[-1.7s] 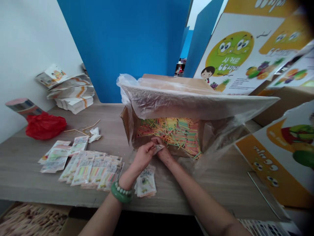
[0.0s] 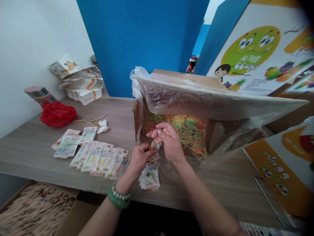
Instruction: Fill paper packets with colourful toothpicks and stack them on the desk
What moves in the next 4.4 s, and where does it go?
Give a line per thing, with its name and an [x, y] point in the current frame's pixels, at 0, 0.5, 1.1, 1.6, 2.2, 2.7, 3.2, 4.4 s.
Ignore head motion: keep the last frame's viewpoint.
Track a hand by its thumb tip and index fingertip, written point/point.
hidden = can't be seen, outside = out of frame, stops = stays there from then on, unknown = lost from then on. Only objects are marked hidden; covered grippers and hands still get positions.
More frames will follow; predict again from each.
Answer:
small printed packet: [155, 149] [157, 154] [152, 147] [134, 159] [123, 159] [119, 164] stops
small printed packet: hidden hidden hidden hidden hidden [150, 173] [154, 161] [148, 162]
stack of empty packets: [150, 176] [150, 176] [150, 176] [150, 176] [150, 176] [162, 173] [149, 177] [149, 177]
left hand: [157, 150]/[151, 155] [159, 153]/[154, 156] [150, 143]/[153, 144] [129, 158]/[129, 165] [120, 164]/[120, 160] [149, 171]/[149, 163] [156, 160]/[155, 158] [150, 160]/[151, 160]
right hand: [159, 130]/[158, 128] [161, 131]/[161, 131] [156, 143]/[152, 135] [138, 170]/[139, 173] [154, 168]/[154, 167] [164, 167]/[163, 168] [174, 136]/[171, 131] unknown

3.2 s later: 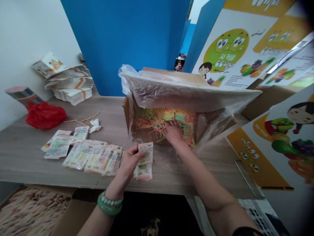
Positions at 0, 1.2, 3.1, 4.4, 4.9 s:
small printed packet: [146, 153] [140, 154] [148, 157] [151, 135] [147, 134]
left hand: [148, 152]/[147, 150] [142, 152]/[143, 152] [148, 153]/[144, 157] [151, 133]/[151, 135] [149, 132]/[150, 130]

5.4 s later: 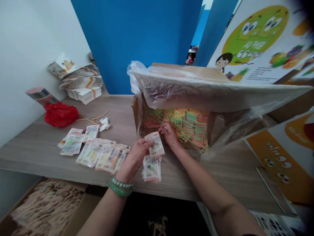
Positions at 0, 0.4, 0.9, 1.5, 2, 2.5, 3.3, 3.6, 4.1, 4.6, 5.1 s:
small printed packet: [155, 144] [152, 150] [157, 155] [156, 156] [157, 154] [156, 154] [154, 155] [150, 149] [133, 157] hidden hidden
bunch of colourful toothpicks: [162, 128] [167, 132] [163, 140] [163, 142] [160, 143] [162, 143] hidden hidden hidden hidden hidden
batch of filled packets: [113, 157] [113, 157] [113, 157] [113, 157] [113, 157] [113, 157] [113, 157] [113, 157] [113, 157] [120, 160] [119, 160]
left hand: [157, 141]/[156, 140] [155, 147]/[151, 151] [159, 151]/[154, 155] [159, 154]/[153, 159] [159, 150]/[156, 155] [158, 150]/[158, 152] [157, 147]/[158, 152] [150, 145]/[153, 144] [130, 155]/[131, 162] [109, 159]/[103, 159] [106, 156]/[100, 154]
right hand: [161, 128]/[159, 129] [167, 124]/[167, 123] [164, 131]/[165, 132] [163, 131]/[165, 130] [159, 135]/[160, 137] [166, 134]/[165, 137] [151, 143]/[150, 144] [157, 147]/[155, 144] [127, 166]/[130, 161] [124, 167]/[131, 167] [124, 163]/[130, 162]

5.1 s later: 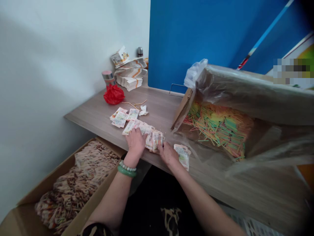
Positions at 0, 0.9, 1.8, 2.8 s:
batch of filled packets: [154, 141] [156, 137] [160, 147] [160, 150]
left hand: [146, 135]/[141, 132] [156, 140]/[152, 139] unknown
right hand: [159, 145]/[161, 147] [158, 145]/[159, 144] [162, 154]/[161, 143] [160, 158]/[160, 146]

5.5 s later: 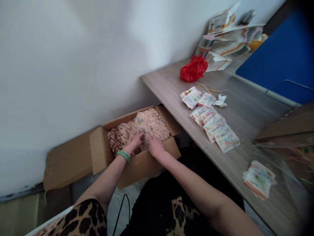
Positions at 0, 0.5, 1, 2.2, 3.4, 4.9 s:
batch of filled packets: [146, 140] [144, 133] [142, 127] hidden hidden hidden
batch of filled packets: [214, 127] [214, 127] [214, 127] [213, 124] [228, 133] [224, 132]
right hand: [151, 143]/[149, 140] [166, 153]/[161, 151] [207, 161]/[202, 156] [220, 134]/[224, 137] [225, 142]/[230, 127] [219, 144]/[222, 125]

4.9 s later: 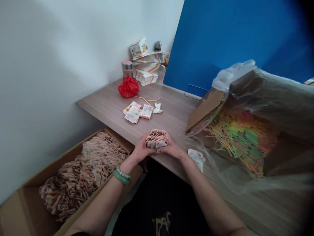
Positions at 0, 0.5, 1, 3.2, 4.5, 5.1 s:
batch of filled packets: [157, 140] [159, 139] [107, 159] [88, 163] stops
stack of empty packets: [196, 159] [196, 159] [196, 159] [196, 159] [194, 160] [175, 178]
left hand: [158, 151]/[156, 135] [158, 151]/[156, 135] [107, 169]/[105, 154] [135, 157]/[134, 151] unknown
right hand: [157, 151]/[157, 132] [158, 150]/[157, 131] [100, 172]/[106, 153] [198, 164]/[202, 163] [198, 168]/[202, 163] [182, 182]/[177, 168]

